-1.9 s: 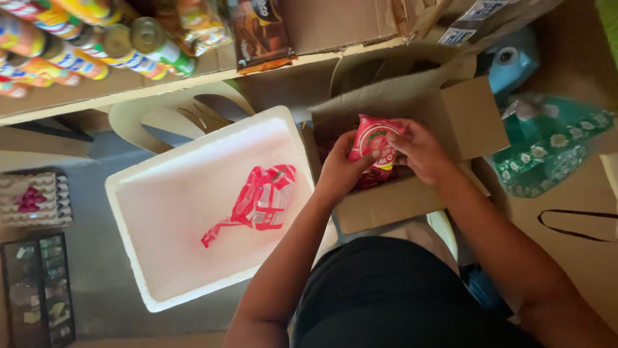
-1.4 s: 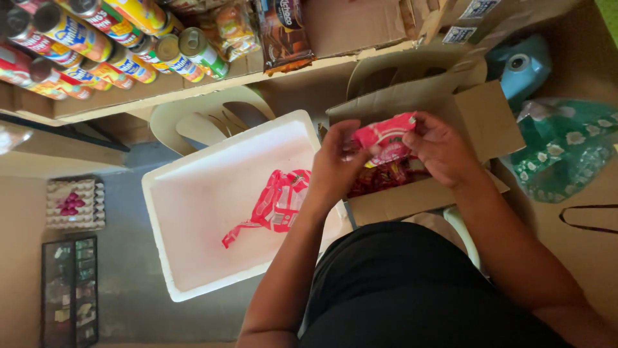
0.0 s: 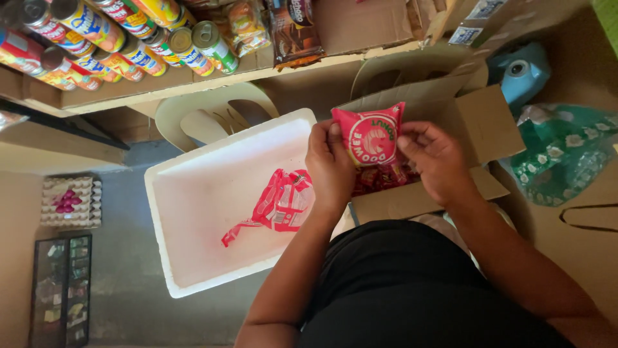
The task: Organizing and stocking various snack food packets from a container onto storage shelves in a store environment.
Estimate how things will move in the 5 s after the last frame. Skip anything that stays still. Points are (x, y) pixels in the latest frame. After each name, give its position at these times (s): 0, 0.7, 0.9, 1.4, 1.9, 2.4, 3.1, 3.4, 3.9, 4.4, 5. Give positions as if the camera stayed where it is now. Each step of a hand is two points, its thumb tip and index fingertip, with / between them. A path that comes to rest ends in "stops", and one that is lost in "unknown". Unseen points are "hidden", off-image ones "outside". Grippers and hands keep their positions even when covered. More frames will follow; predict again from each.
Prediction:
pink Doowee donut packet: (370, 136) (369, 134) (381, 130) (397, 102) (381, 108) (387, 93) outside outside outside outside hidden
left hand: (336, 125)/(339, 126) (332, 124)/(335, 125) (343, 122)/(348, 124) (396, 132)/(386, 119) (381, 124)/(366, 107) (384, 114)/(370, 97) (377, 7)/outside outside (372, 7)/outside (374, 20)/outside (376, 123)/(370, 101)
right hand: (405, 139)/(402, 128) (404, 139)/(404, 132) (412, 134)/(413, 127) (424, 124)/(427, 115) (422, 123)/(421, 117) (418, 128)/(417, 97) (396, 32)/outside (386, 13)/outside (386, 24)/outside (392, 32)/outside (411, 117)/(405, 101)

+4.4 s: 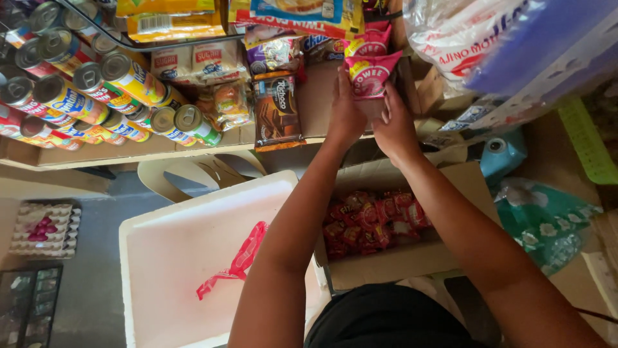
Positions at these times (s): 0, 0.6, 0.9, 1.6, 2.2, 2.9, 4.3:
pink Doowee donut packet: (370, 75) hidden hidden hidden hidden (325, 137) (325, 137)
pink Doowee donut packet: hidden hidden hidden hidden (361, 220) (347, 232) (335, 241)
left hand: (358, 107)/(340, 65) (356, 201)/(352, 178) (354, 227)/(356, 218) (371, 246)/(368, 243) (345, 213)/(347, 202) (320, 256)/(324, 227) (292, 251)/(291, 247)
right hand: (375, 122)/(384, 81) (391, 199)/(385, 181) (399, 230)/(387, 216) (392, 224)/(395, 221) (386, 232)/(381, 222) (369, 229)/(358, 218) (371, 237)/(367, 229)

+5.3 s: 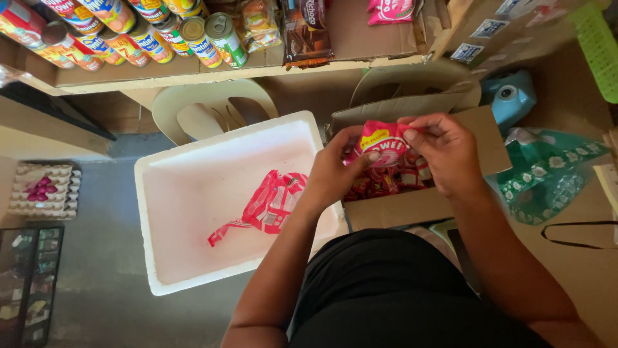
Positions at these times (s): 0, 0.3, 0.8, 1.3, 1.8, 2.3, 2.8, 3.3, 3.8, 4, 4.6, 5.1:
pink Doowee donut packet: (382, 145) (383, 141) (376, 149) (389, 137) (389, 138) (385, 139) (390, 132) (388, 135) (382, 136) (383, 140) (382, 129) (378, 124)
left hand: (376, 153)/(368, 130) (370, 148)/(364, 132) (374, 153)/(359, 126) (356, 143)/(354, 134) (349, 137)/(351, 134) (348, 137)/(350, 136) (357, 145)/(356, 141) (353, 142)/(355, 143) (350, 143)/(347, 140) (358, 147)/(359, 143) (343, 137)/(345, 137) (349, 137)/(348, 132)
right hand: (410, 133)/(414, 125) (409, 129)/(415, 121) (393, 133)/(395, 124) (419, 121)/(424, 111) (421, 122)/(423, 114) (417, 117)/(414, 111) (421, 112)/(414, 110) (420, 115)/(416, 114) (409, 120)/(407, 117) (404, 124)/(399, 121) (415, 116)/(417, 107) (394, 131)/(402, 95)

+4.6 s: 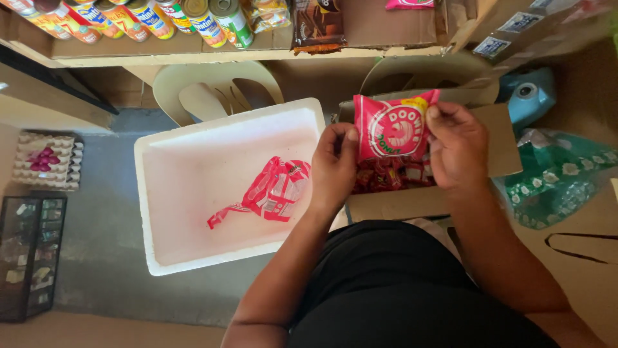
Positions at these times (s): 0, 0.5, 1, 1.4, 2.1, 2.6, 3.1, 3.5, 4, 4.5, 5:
pink Doowee donut packet: (395, 126) (392, 119) (408, 30) outside (417, 35) hidden hidden hidden (408, 41) stops
pink Doowee donut packet: hidden hidden hidden hidden hidden hidden hidden hidden (377, 164) (373, 175) (394, 180)
left hand: (354, 134)/(356, 133) (360, 133)/(359, 128) (397, 68)/(380, 18) (403, 42)/outside (401, 64)/(395, 24) (397, 108)/(392, 84) (376, 174)/(373, 164) (369, 178)/(370, 170) (366, 169)/(347, 151) (358, 170)/(359, 161) (386, 179)/(380, 163)
right hand: (431, 115)/(435, 106) (408, 131)/(420, 92) (406, 50)/(410, 10) (427, 9)/outside (425, 40)/(429, 26) (417, 107)/(415, 97) (385, 176)/(382, 175) (373, 167)/(366, 157) (380, 160)/(383, 158) (402, 168)/(392, 159) (419, 170)/(411, 158)

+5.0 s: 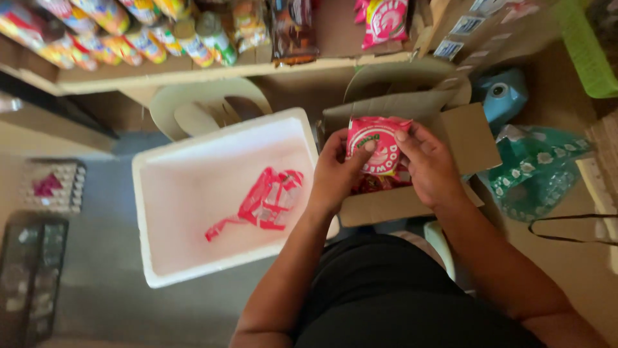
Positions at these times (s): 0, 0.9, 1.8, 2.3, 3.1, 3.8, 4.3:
pink Doowee donut packet: (378, 146) (364, 157) (347, 156) (339, 171) (338, 130) (337, 146) (337, 156)
left hand: (369, 143)/(364, 132) (348, 151)/(344, 144) (332, 131)/(331, 139) (329, 134)/(325, 154) (315, 135)/(314, 128) (317, 141)/(319, 127) (328, 144)/(325, 134)
right hand: (400, 134)/(392, 125) (374, 159)/(372, 137) (378, 138)/(375, 138) (346, 155)/(344, 149) (374, 122)/(366, 113) (351, 137)/(346, 112) (353, 138)/(354, 130)

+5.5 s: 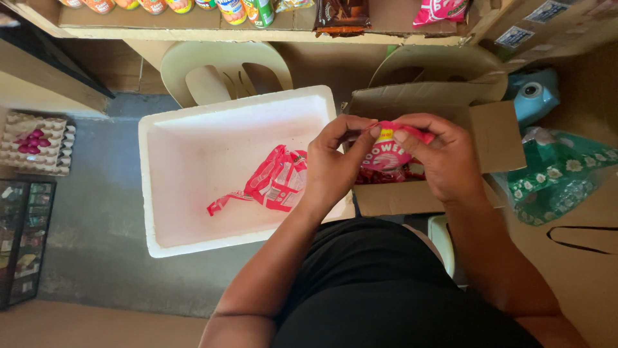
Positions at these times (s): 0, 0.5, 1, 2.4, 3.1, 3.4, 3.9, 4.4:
pink Doowee donut packet: (388, 147) (388, 152) (383, 151) (386, 124) (399, 119) (393, 117) stops
left hand: (375, 131)/(374, 126) (390, 142)/(386, 133) (380, 134)/(373, 124) (377, 134)/(363, 111) (383, 150)/(363, 112) (374, 148)/(367, 117) (366, 148)/(364, 116) (364, 148)/(363, 119)
right hand: (400, 136)/(398, 121) (397, 138)/(397, 130) (397, 138)/(397, 129) (401, 136)/(404, 113) (425, 122)/(414, 111) (423, 124)/(411, 112) (402, 151)/(407, 112) (413, 154)/(417, 107)

